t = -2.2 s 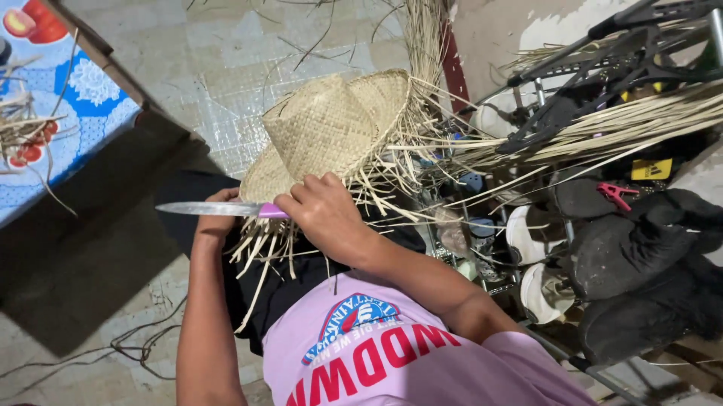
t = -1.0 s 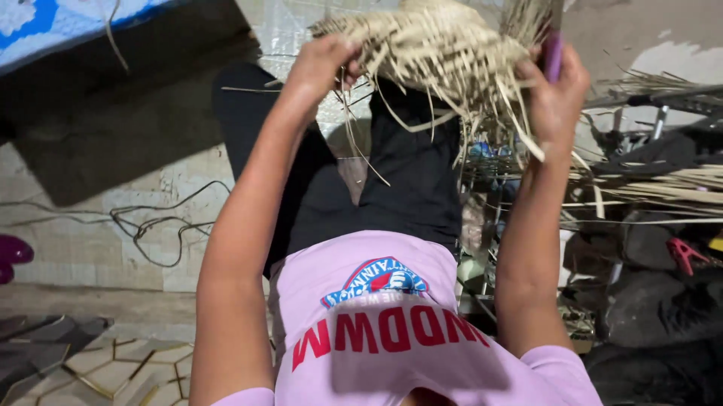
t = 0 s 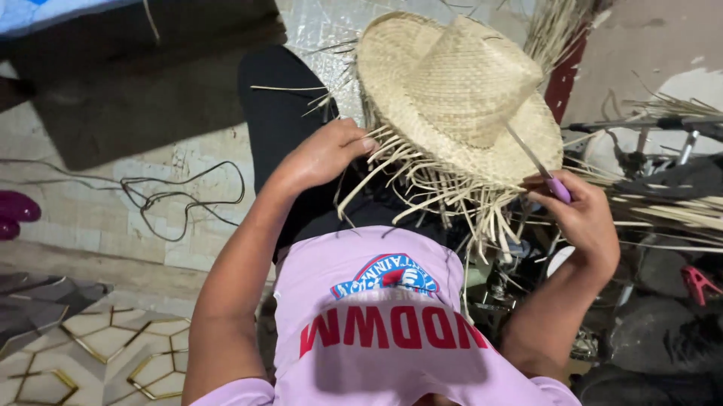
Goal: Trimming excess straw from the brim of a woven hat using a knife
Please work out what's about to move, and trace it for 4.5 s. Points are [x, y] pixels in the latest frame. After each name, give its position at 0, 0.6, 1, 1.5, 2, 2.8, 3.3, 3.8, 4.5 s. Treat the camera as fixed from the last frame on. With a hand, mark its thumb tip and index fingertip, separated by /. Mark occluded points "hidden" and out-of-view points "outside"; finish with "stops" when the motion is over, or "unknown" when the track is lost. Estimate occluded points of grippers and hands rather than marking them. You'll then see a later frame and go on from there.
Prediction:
woven straw hat: [461, 99] [465, 100] [463, 101] [454, 95] [462, 97] [470, 98] [472, 100] [478, 97] [474, 84]
purple-handled knife: [540, 167] [458, 152] [430, 164] [418, 159] [414, 177] [415, 162] [415, 176] [412, 172] [473, 135]
bunch of straw trimmings: hidden hidden hidden hidden [382, 169] [385, 168] [392, 175] [385, 153] [397, 140]
left hand: [370, 145]/[369, 155] [387, 127]/[382, 129] [389, 137]/[388, 158] [376, 159]/[377, 170] [378, 164]/[386, 175] [379, 166]/[386, 175] [395, 179]/[393, 188] [380, 158]/[389, 163] [397, 141]/[401, 147]
right hand: [527, 201]/[532, 183] [459, 199]/[460, 181] [440, 202]/[445, 189] [431, 202]/[439, 170] [432, 210]/[424, 184] [444, 195]/[434, 174] [443, 206]/[428, 185] [443, 204]/[428, 182] [486, 168]/[499, 151]

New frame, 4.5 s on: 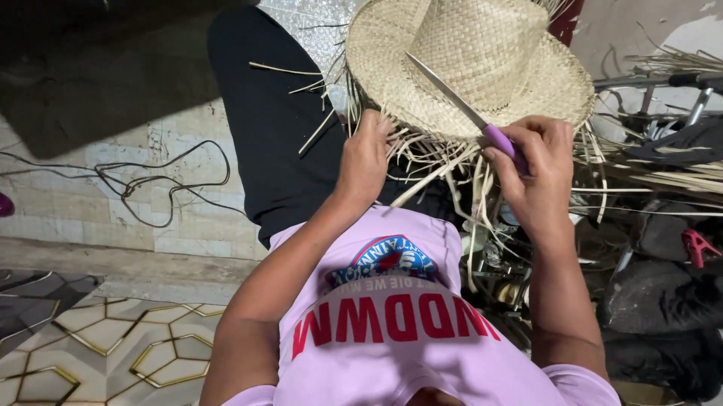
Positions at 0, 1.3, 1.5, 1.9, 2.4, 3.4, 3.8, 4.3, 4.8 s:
woven straw hat: [469, 54] [456, 66] [457, 66] [461, 66] [468, 65] [461, 69] stops
purple-handled knife: [469, 113] [414, 154] [411, 155] [403, 155] [445, 118] [469, 111] [452, 115] [441, 116] [426, 128]
bunch of straw trimmings: [386, 122] [375, 145] [374, 145] [375, 148] [317, 119] [380, 138] [336, 114] [383, 143] [379, 150]
left hand: [387, 123]/[392, 129] [379, 153]/[372, 156] [374, 152]/[372, 142] [379, 151]/[376, 153] [315, 131]/[323, 123] [395, 139]/[398, 144] [346, 108]/[358, 103] [398, 152]/[390, 150] [377, 147]/[375, 135]
right hand: [484, 148]/[498, 129] [440, 181]/[428, 162] [443, 181]/[428, 163] [438, 184]/[420, 166] [472, 161]/[472, 133] [480, 157]/[492, 139] [462, 160]/[475, 142] [457, 159]/[470, 140] [445, 168]/[454, 146]

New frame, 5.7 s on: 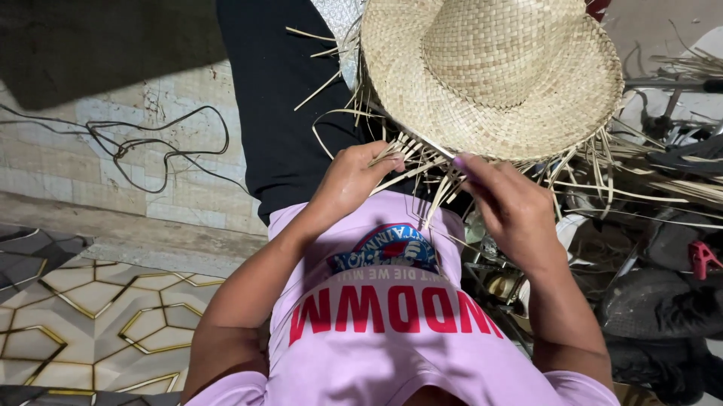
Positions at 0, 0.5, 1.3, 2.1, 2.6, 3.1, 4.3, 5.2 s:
woven straw hat: [491, 62] [491, 66] [506, 64] [494, 65] [459, 66] [468, 10] [453, 25] [460, 14]
purple-handled knife: [435, 147] [429, 151] [430, 152] [506, 120] [479, 138] [552, 34] [431, 175] [476, 149]
bunch of straw trimmings: [387, 155] [390, 155] [406, 161] [228, 69] hidden hidden hidden hidden
left hand: [397, 162]/[401, 170] [397, 165]/[401, 175] [415, 171]/[422, 174] [200, 44]/[218, 48] outside outside [194, 71]/[203, 64] [375, 88]/[365, 89]
right hand: [462, 183]/[461, 157] [475, 184]/[451, 165] [475, 189]/[449, 162] [526, 170]/[535, 153] [501, 176]/[510, 155] [544, 91]/[553, 69] [414, 182]/[410, 164] [454, 158]/[459, 158]

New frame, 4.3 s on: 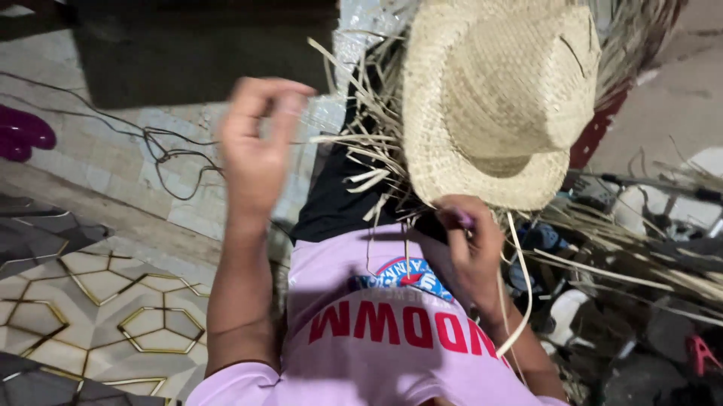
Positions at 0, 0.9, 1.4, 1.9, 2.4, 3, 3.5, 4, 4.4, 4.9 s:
woven straw hat: [497, 99] [502, 92] [509, 101] [504, 101] [501, 100] [489, 96] [486, 96] [487, 96] [482, 92] [480, 91]
purple-handled knife: [461, 218] [502, 202] [470, 150] [424, 154] [416, 155] [402, 155] [402, 148] [410, 146] [402, 155] [392, 155]
left hand: [297, 101]/[306, 96] [428, 137]/[417, 136] [408, 142]/[409, 152] [405, 141]/[397, 146] [395, 146]/[393, 148] [384, 146]/[380, 154] [370, 144]/[377, 151] [380, 141]/[384, 147] [380, 144]/[378, 147] [378, 153]/[377, 160]
right hand: [444, 221]/[444, 205] [481, 207]/[486, 207] [463, 203]/[471, 186] [433, 203]/[440, 184] [425, 205]/[431, 184] [425, 213]/[411, 174] [417, 191]/[415, 158] [420, 194]/[424, 161] [422, 199]/[418, 171] [423, 206]/[410, 175]

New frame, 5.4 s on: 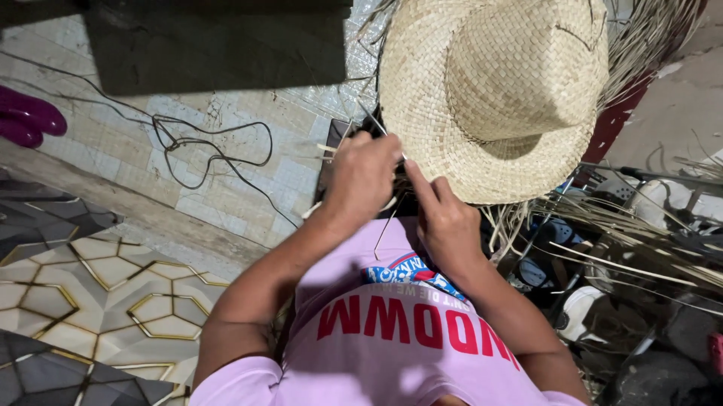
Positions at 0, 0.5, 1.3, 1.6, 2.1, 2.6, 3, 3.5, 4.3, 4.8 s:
woven straw hat: [493, 88] [494, 86] [496, 89] [492, 86] [492, 82] [480, 83] [451, 84] [453, 93] [456, 91] [463, 93]
purple-handled knife: [387, 138] [411, 156] [388, 151] [432, 147] [437, 133] [412, 127] [400, 160] [387, 173] [379, 174] [413, 160]
bunch of straw trimmings: [339, 149] [388, 162] [401, 178] [367, 140] [398, 153] [390, 161] [359, 167] [358, 178] [358, 179] [319, 153]
left hand: [399, 154]/[399, 156] [386, 151]/[386, 155] [410, 178]/[420, 178] [368, 140]/[375, 145] [402, 149]/[398, 146] [400, 163]/[385, 164] [371, 169]/[368, 171] [361, 177]/[362, 178] [355, 178]/[362, 176] [318, 158]/[327, 154]
right hand: [426, 200]/[407, 163] [435, 204]/[423, 172] [419, 205]/[406, 180] [430, 191]/[450, 158] [446, 183]/[452, 178] [428, 181]/[433, 174] [427, 205]/[425, 178] [422, 211]/[404, 192] [416, 215]/[394, 188] [439, 206]/[435, 183]

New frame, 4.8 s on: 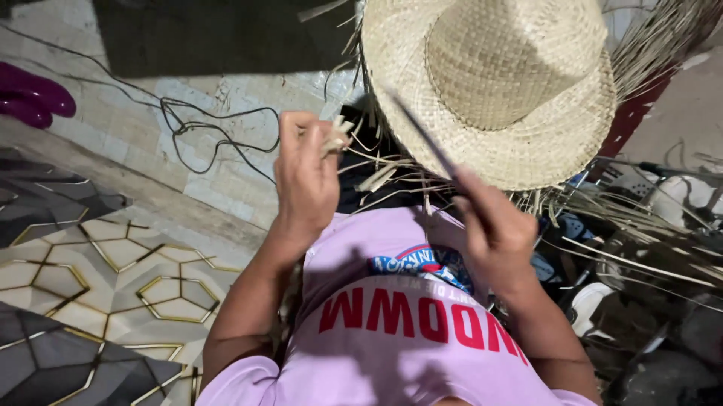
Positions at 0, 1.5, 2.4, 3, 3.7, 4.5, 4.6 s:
woven straw hat: [489, 77] [493, 90] [473, 84] [473, 85] [474, 83] stops
purple-handled knife: [432, 147] [443, 159] [401, 152] [403, 154] [403, 150] [400, 160] [395, 161]
bunch of straw trimmings: hidden [384, 122] [371, 139] [371, 150] [371, 156] stops
left hand: [333, 142]/[343, 138] [372, 130]/[373, 131] [362, 146]/[371, 144] [370, 157]/[367, 160] [366, 169]/[374, 154] [367, 158]/[373, 153] [367, 159]/[377, 155]
right hand: [456, 196]/[455, 171] [451, 197]/[457, 184] [433, 203]/[422, 175] [434, 205]/[423, 178] [436, 197]/[422, 170] [431, 209]/[417, 180] [428, 210]/[411, 180]

